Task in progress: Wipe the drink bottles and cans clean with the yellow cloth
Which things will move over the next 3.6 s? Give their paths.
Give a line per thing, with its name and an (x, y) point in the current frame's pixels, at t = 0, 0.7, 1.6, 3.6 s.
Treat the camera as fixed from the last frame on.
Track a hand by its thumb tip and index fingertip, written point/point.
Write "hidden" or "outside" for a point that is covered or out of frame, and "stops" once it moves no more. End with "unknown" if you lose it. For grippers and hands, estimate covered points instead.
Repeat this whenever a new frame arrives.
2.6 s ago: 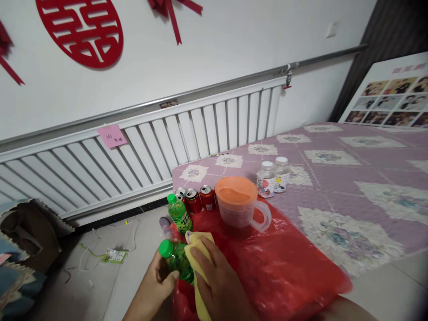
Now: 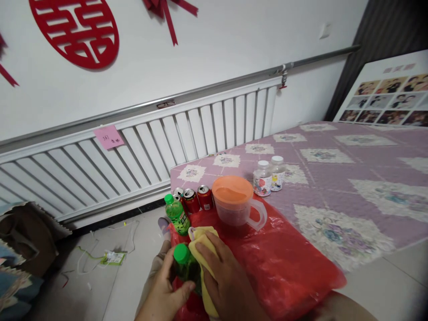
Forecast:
green tea bottle: (188, 267) (176, 259) (179, 258) (185, 266)
yellow cloth: (204, 259) (198, 263) (207, 273) (206, 263)
left hand: (191, 277)/(183, 246) (182, 261)/(172, 242) (177, 256)/(167, 243) (184, 270)/(170, 239)

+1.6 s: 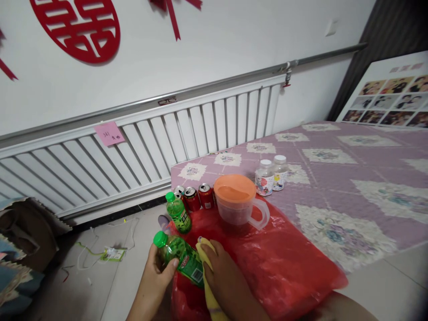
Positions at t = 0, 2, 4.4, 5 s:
green tea bottle: (181, 257) (186, 265) hidden (192, 267)
yellow cloth: (209, 272) (208, 262) (209, 260) (211, 266)
left hand: (179, 254)/(168, 241) (186, 269)/(172, 237) unknown

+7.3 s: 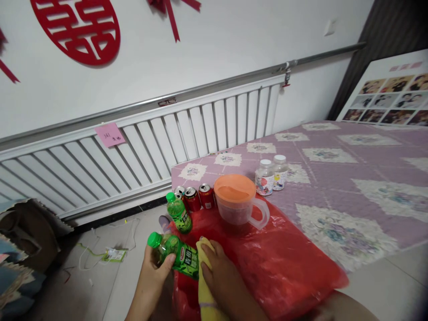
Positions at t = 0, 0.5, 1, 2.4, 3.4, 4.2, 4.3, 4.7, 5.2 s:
green tea bottle: (177, 255) (175, 254) (170, 251) (178, 261) (183, 268) (178, 266) (176, 267) (187, 270) (184, 268)
yellow cloth: (205, 276) (198, 272) (190, 265) (201, 268) (201, 260) (200, 259) (196, 256) (207, 255) (203, 262)
left hand: (174, 249)/(163, 239) (174, 248)/(163, 239) (173, 250)/(164, 240) (178, 265)/(170, 239) (188, 283)/(183, 246) (187, 274)/(174, 241) (187, 275)/(174, 242) (186, 280)/(178, 248) (184, 276)/(178, 247)
right hand: (207, 262)/(199, 243) (200, 267)/(191, 244) (193, 276)/(181, 250) (202, 268)/(190, 248) (208, 270)/(190, 247) (199, 271)/(186, 255) (197, 273)/(183, 260) (210, 262)/(193, 246) (206, 265)/(190, 247)

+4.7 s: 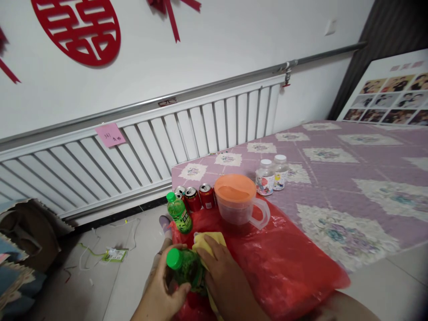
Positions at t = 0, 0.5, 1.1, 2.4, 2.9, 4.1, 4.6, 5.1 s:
green tea bottle: (188, 269) (185, 267) (168, 260) (152, 267) (164, 269) (165, 281) (164, 280) (157, 283)
yellow cloth: (207, 254) (204, 262) (189, 268) (172, 274) (198, 279) (203, 296) (203, 292) (180, 281)
left hand: (187, 279)/(179, 248) (185, 275)/(178, 246) (177, 264)/(166, 245) (160, 269)/(154, 254) (161, 272)/(152, 255) (158, 291)/(155, 261) (160, 288)/(155, 260) (165, 294)/(162, 260)
right hand: (210, 261)/(194, 246) (207, 264)/(191, 247) (193, 273)/(180, 248) (172, 285)/(163, 257) (198, 275)/(190, 253) (202, 280)/(193, 257) (204, 280)/(196, 257) (180, 295)/(164, 267)

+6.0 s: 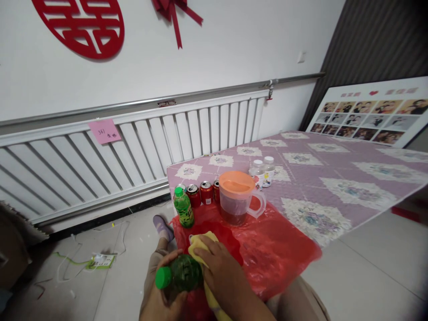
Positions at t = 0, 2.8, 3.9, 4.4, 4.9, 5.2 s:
green tea bottle: (181, 274) (184, 274) (177, 278) (191, 271) (181, 275) (189, 271)
yellow cloth: (205, 260) (210, 264) (191, 252) (223, 272) (201, 262) (222, 277)
right hand: (205, 262)/(189, 249) (211, 264)/(195, 249) (189, 267)/(174, 259) (223, 256)/(209, 244) (204, 268)/(186, 250) (220, 259)/(207, 247)

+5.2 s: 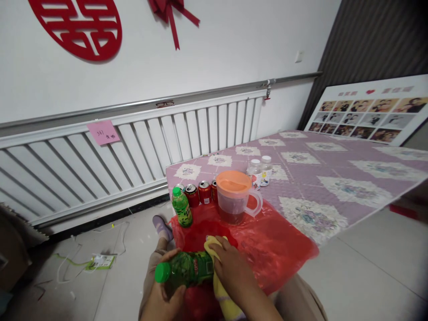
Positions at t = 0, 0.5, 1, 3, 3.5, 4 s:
green tea bottle: (186, 269) (182, 269) (177, 272) (184, 270) (178, 274) (168, 275)
yellow cloth: (219, 276) (212, 263) (204, 260) (219, 276) (198, 255) (188, 256)
right hand: (217, 257)/(205, 246) (213, 265)/(198, 248) (203, 262)/(189, 246) (217, 260)/(202, 246) (201, 263)/(183, 250) (185, 283)/(174, 278)

